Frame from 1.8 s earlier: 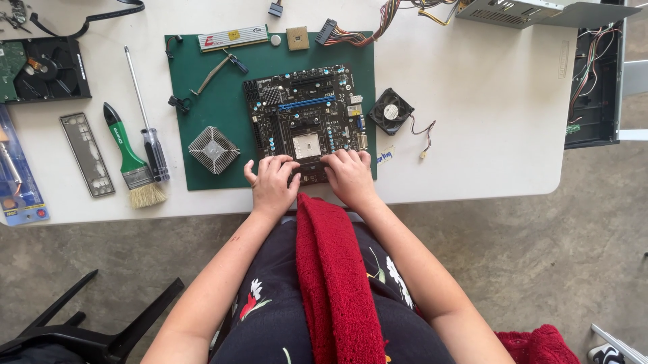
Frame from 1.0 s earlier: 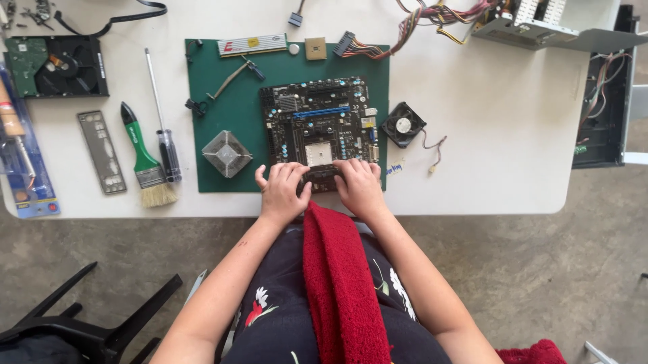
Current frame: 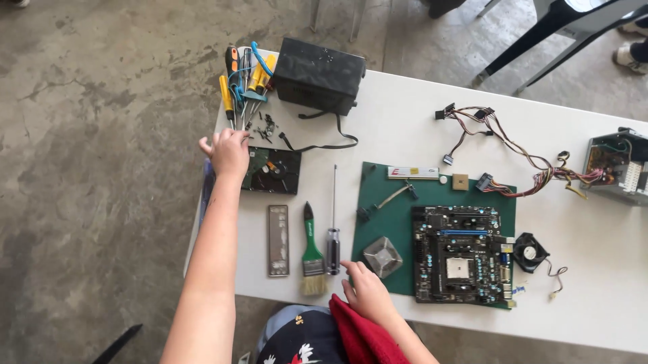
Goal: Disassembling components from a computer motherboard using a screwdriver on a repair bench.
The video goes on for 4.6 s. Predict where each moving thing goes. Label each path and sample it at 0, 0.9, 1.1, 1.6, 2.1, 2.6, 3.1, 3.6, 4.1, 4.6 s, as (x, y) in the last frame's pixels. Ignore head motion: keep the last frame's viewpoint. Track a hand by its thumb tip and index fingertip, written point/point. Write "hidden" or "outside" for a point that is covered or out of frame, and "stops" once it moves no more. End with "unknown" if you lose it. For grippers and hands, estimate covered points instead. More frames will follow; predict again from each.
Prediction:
long screwdriver with clear and black handle: (334, 224) (330, 219) (330, 219) (361, 244) (565, 331) outside outside (638, 353) (592, 339) (575, 338)
small dark screw: hidden hidden (227, 105) (319, 171) (444, 260) (503, 294) (515, 300) (520, 292) hidden hidden
left hand: (246, 140)/(250, 135) (252, 118)/(255, 115) (220, 101)/(218, 95) (283, 211)/(282, 210) (437, 250)/(439, 252) (500, 291)/(497, 291) (511, 297)/(516, 299) (490, 287)/(483, 270) (454, 290)/(459, 283) (453, 291)/(459, 285)
right hand: (344, 283)/(341, 263) (324, 262)/(339, 243) (320, 262)/(338, 251) (390, 274)/(395, 260) outside/(647, 356) outside outside outside (616, 352)/(635, 338) (581, 345)/(600, 331)

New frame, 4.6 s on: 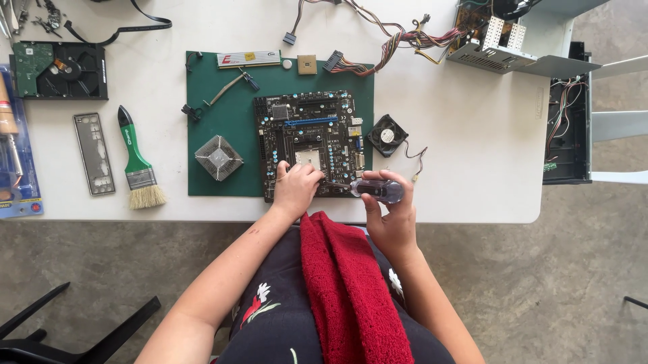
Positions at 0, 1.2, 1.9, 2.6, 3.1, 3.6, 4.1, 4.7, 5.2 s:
long screwdriver with clear and black handle: (362, 188) (340, 189) (342, 180) (354, 187) (345, 179) (340, 177) (338, 185) stops
left hand: (316, 185)/(319, 178) (315, 187)/(317, 180) (350, 195)/(357, 160) (353, 217)/(361, 179) (350, 191)/(350, 172) (350, 194)/(352, 131) (338, 197)/(353, 132) (298, 188)/(298, 173) (299, 183)/(295, 180)
right hand: (364, 193)/(382, 174) (353, 203)/(331, 167) (332, 206)/(360, 149) (339, 193)/(365, 182) (325, 174)/(356, 175) (321, 183)/(354, 173) (322, 212)/(330, 157) (351, 205)/(360, 189) (332, 199)/(355, 176)

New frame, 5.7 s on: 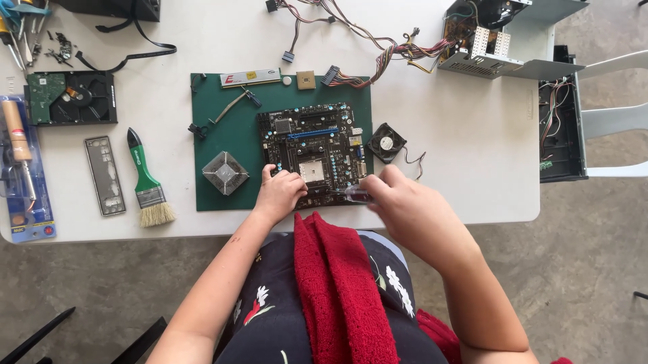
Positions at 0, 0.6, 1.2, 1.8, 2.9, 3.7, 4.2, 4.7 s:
long screwdriver with clear and black handle: (353, 193) (356, 186) (353, 187) (343, 184) (351, 189) (382, 162) hidden hidden
left hand: (307, 192)/(302, 190) (306, 192)/(301, 190) (303, 191)/(298, 193) (303, 191)/(299, 193) (313, 203)/(309, 188) (241, 141)/(238, 140) (49, 54)/(49, 52) (53, 35)/(56, 38)
right hand: (371, 208)/(372, 194) (350, 188)/(366, 167) (396, 206)/(360, 192) (355, 199)/(354, 184) (351, 190)/(359, 198) (420, 144)/(422, 148) unknown

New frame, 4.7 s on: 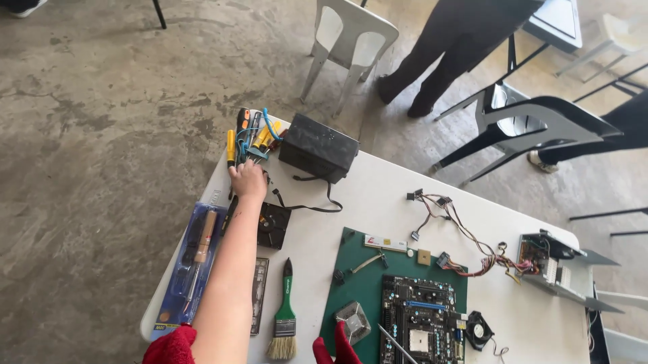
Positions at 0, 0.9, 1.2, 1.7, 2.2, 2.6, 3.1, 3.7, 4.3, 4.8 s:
small dark screw: hidden hidden (433, 337) outside outside outside outside hidden hidden hidden
left hand: (262, 171)/(260, 172) (381, 303)/(385, 301) (430, 339)/(429, 333) outside/(464, 363) outside outside (427, 359)/(426, 358) (415, 355)/(413, 354) (413, 354)/(411, 353) (408, 362)/(413, 348)

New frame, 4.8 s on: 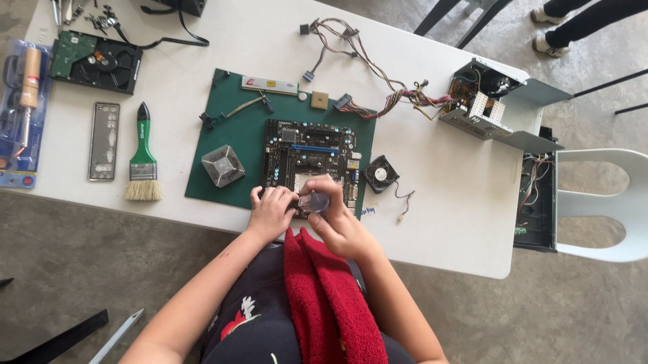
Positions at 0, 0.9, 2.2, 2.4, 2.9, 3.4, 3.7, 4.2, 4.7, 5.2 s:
left hand: (292, 210)/(295, 196) (314, 229)/(323, 186) (317, 226)/(329, 181) (321, 208)/(322, 195) (310, 210)/(314, 163) (314, 217)/(317, 186) (322, 213)/(321, 174) (314, 215)/(314, 164) (317, 220)/(308, 157) (320, 222)/(319, 164)
right hand: (310, 212)/(307, 187) (305, 207)/(327, 195) (307, 198)/(328, 195) (300, 205)/(312, 191) (311, 223)/(306, 199) (301, 206)/(317, 182) (322, 209)/(323, 193) (305, 204)/(322, 188) (296, 209)/(314, 190) (310, 213)/(311, 197)

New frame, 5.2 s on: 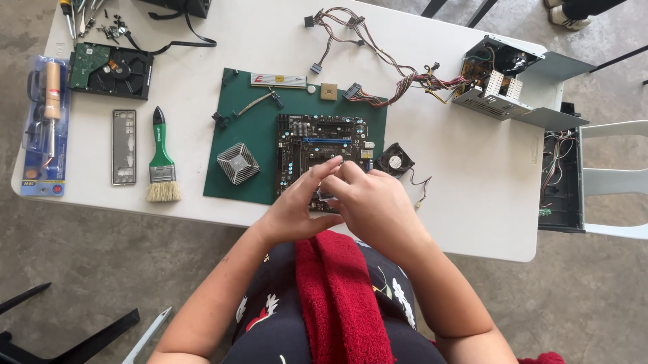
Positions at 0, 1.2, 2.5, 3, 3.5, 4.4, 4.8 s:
long screwdriver with clear and black handle: (324, 194) (185, 171) (80, 154) (80, 152) (76, 156) stops
left hand: (340, 214)/(336, 157) (161, 164)/(153, 152) (67, 177)/(63, 163) (86, 173)/(67, 161) (169, 146)/(160, 124) (281, 158)/(275, 165) (276, 152)/(268, 158)
right hand: (330, 207)/(330, 190) (362, 188)/(362, 160) (127, 162)/(130, 155) (134, 162)/(133, 153) (327, 181)/(326, 169) (360, 192)/(370, 182) (354, 190)/(366, 183)

